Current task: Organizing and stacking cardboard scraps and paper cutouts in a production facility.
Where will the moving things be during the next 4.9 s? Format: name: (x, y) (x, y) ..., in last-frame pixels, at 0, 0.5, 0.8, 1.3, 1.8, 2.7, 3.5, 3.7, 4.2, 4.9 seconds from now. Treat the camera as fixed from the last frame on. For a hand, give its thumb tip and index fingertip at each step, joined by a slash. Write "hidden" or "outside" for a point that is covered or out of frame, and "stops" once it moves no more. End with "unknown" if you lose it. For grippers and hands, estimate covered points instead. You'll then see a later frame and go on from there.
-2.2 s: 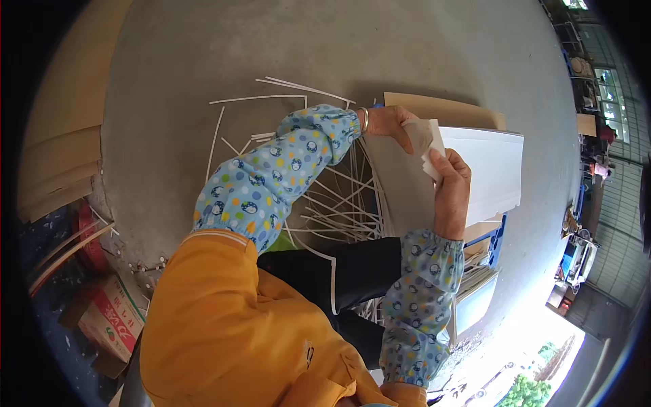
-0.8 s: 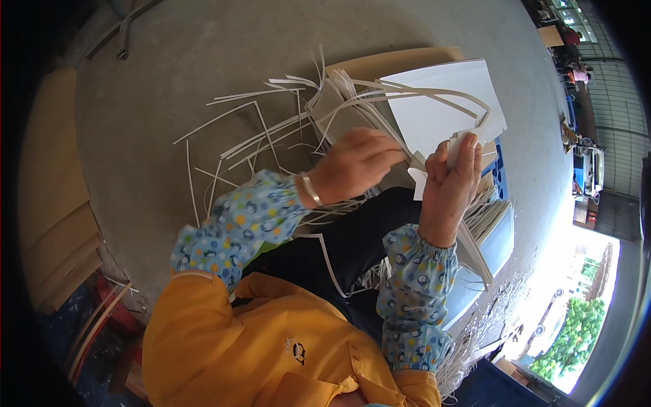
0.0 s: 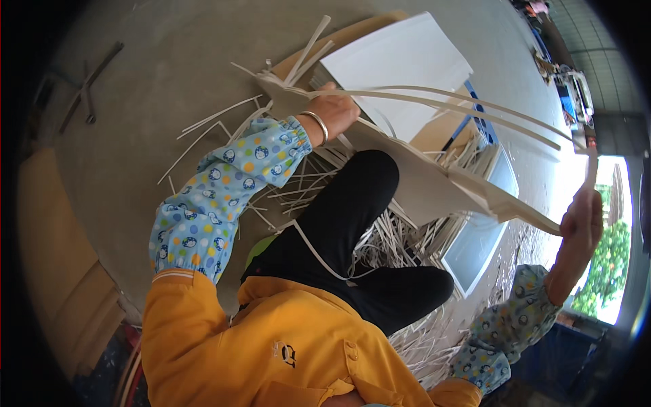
bundle of white-backed die-cut cardboard sheets: (407, 173) (410, 182) (404, 181) (408, 181) (414, 190) (475, 112) (488, 105) (520, 171) (447, 243) (423, 215)
bunch of cardboard edge trim strips: (544, 224) (524, 290) (470, 347) hidden hidden hidden hidden hidden hidden hidden
left hand: (347, 115)/(342, 118) (332, 109)/(328, 111) (322, 109)/(321, 107) (320, 112)/(322, 105) (389, 161)/(394, 152) (387, 58)/(377, 52) (507, 18)/outside (529, 117)/(517, 96) (468, 233)/(468, 227) (360, 103)/(363, 98)
right hand: (584, 197)/(582, 189) (580, 319)/(573, 321) (521, 374)/(517, 376) (469, 249)/(485, 242) (452, 219)/(461, 210) (415, 238)/(434, 221) (428, 260)/(446, 251) (484, 262)/(506, 260) (475, 247)/(485, 245) (455, 259)/(464, 266)

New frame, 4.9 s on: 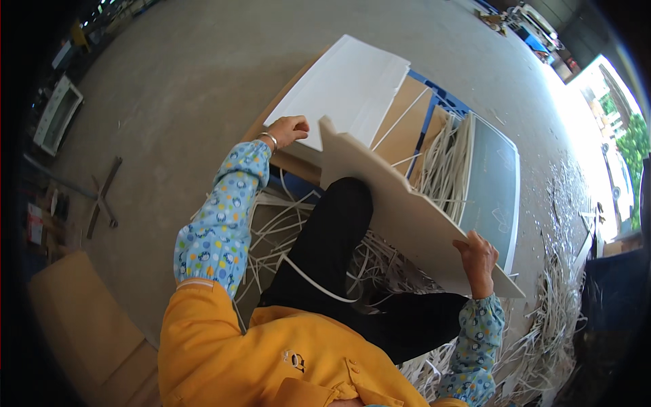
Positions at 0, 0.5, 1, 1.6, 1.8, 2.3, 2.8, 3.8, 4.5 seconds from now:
bundle of white-backed die-cut cardboard sheets: (407, 214) (402, 209) (380, 196) (372, 193) (374, 200) (398, 126) (480, 139) (446, 226) (419, 213)
left hand: (309, 139)/(310, 134) (344, 141)/(340, 126) (287, 126)/(288, 112) (283, 142)/(283, 133) (286, 151)/(287, 143) (307, 73)/(288, 66) (410, 235)/(407, 232) (403, 220)/(401, 218) (383, 187)/(384, 178)
right hand: (457, 244)/(470, 247) (463, 247)/(476, 250) (431, 219)/(446, 224) (423, 215)/(436, 217) (421, 213)/(433, 215) (495, 203)/(501, 206) (537, 201)/(537, 199) (452, 267)/(446, 266) (456, 262)/(451, 255)

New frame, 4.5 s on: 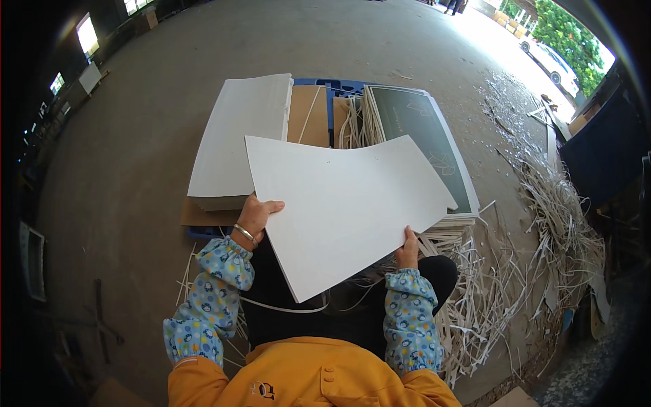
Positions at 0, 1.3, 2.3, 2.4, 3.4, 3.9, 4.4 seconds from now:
bundle of white-backed die-cut cardboard sheets: (344, 203) (245, 119) (251, 143) (249, 143) stops
left hand: (282, 203)/(282, 194) (209, 177)/(208, 174) (234, 196)/(238, 199) (218, 199)/(218, 201) (208, 186)/(200, 183) (312, 180)/(315, 175) (322, 200)/(322, 195)
right hand: (410, 225)/(403, 222) (286, 88)/(284, 85) (291, 175)/(295, 170) (289, 176)/(294, 172) (352, 200)/(354, 196) (417, 220)/(416, 220) (419, 212)/(416, 212)

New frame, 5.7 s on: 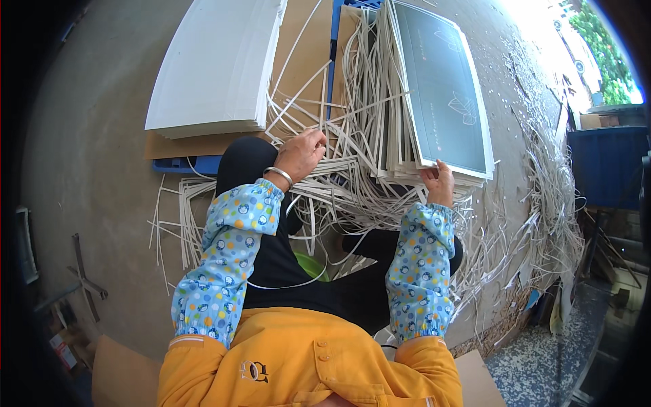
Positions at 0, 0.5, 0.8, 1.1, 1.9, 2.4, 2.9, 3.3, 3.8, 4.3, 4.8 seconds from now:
bundle of green printed cardboard sheets: (445, 90) (443, 89) (443, 87) (445, 85) (407, 102) (408, 103) (395, 97) (375, 68) (274, 61) (250, 132) (200, 132)
left hand: (323, 148)/(321, 144) (324, 151)/(322, 146) (322, 151)/(322, 146) (327, 150)/(325, 144) (351, 151)/(344, 146) (354, 154)/(346, 144) (365, 182)/(372, 145) (332, 116)/(338, 108) (187, 83)/(177, 80) (122, 220)/(112, 202) (91, 203)/(90, 197)
right hand: (438, 159)/(437, 162) (443, 163)/(438, 165) (451, 161)/(446, 156) (454, 151)/(451, 148) (450, 175)/(454, 174) (452, 190)/(447, 191) (440, 190)/(436, 188) (421, 170)/(409, 162) (384, 164)/(401, 150) (377, 108)/(385, 81) (292, 90)/(306, 80)

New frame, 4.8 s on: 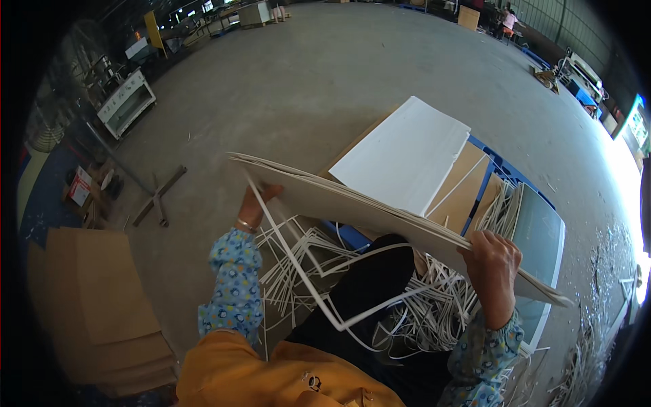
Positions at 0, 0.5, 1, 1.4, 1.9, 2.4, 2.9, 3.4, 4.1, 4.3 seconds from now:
bundle of green printed cardboard sheets: (381, 219) (376, 244) (362, 240) (376, 244) (382, 256) (370, 241) (387, 260) (400, 270) (388, 264) (378, 255)
left hand: (279, 187)/(278, 182) (305, 201)/(304, 189) (287, 183)/(285, 172) (304, 194)/(301, 183) (308, 200)/(310, 194) (307, 200)/(307, 194) (327, 203)/(329, 196) (342, 218)/(343, 206) (344, 223)/(345, 213) (341, 219)/(343, 207)
right hand: (468, 248)/(479, 249) (436, 264)/(446, 266) (420, 274)/(429, 274) (431, 280)/(441, 283) (425, 286)/(433, 287) (418, 288)/(425, 290) (440, 306)/(447, 310) (460, 315)/(470, 319) (373, 252)/(380, 252) (361, 237)/(367, 237)

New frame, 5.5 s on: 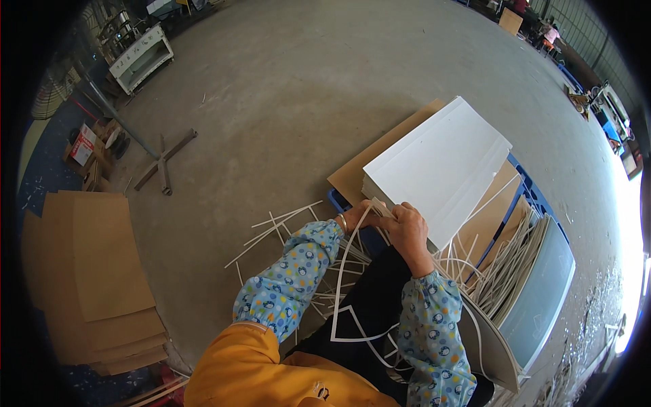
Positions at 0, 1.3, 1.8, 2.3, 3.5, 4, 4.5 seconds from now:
bundle of green printed cardboard sheets: (458, 300) (466, 317) (471, 330) (431, 265) (450, 287) (467, 317) (472, 330)
bunch of cardboard edge trim strips: (381, 208) (382, 217) (384, 220) (452, 213) (533, 245) outside hidden
left hand: (386, 224)/(385, 218) (384, 215)/(385, 222) (383, 218)/(386, 222) (391, 226)/(393, 220) (431, 246)/(427, 246) (428, 246)/(426, 242) (442, 267)/(450, 262)
right hand: (387, 218)/(395, 220) (385, 233)/(393, 234) (385, 236)/(397, 240) (451, 214)/(441, 214) (556, 250)/(540, 243) unknown

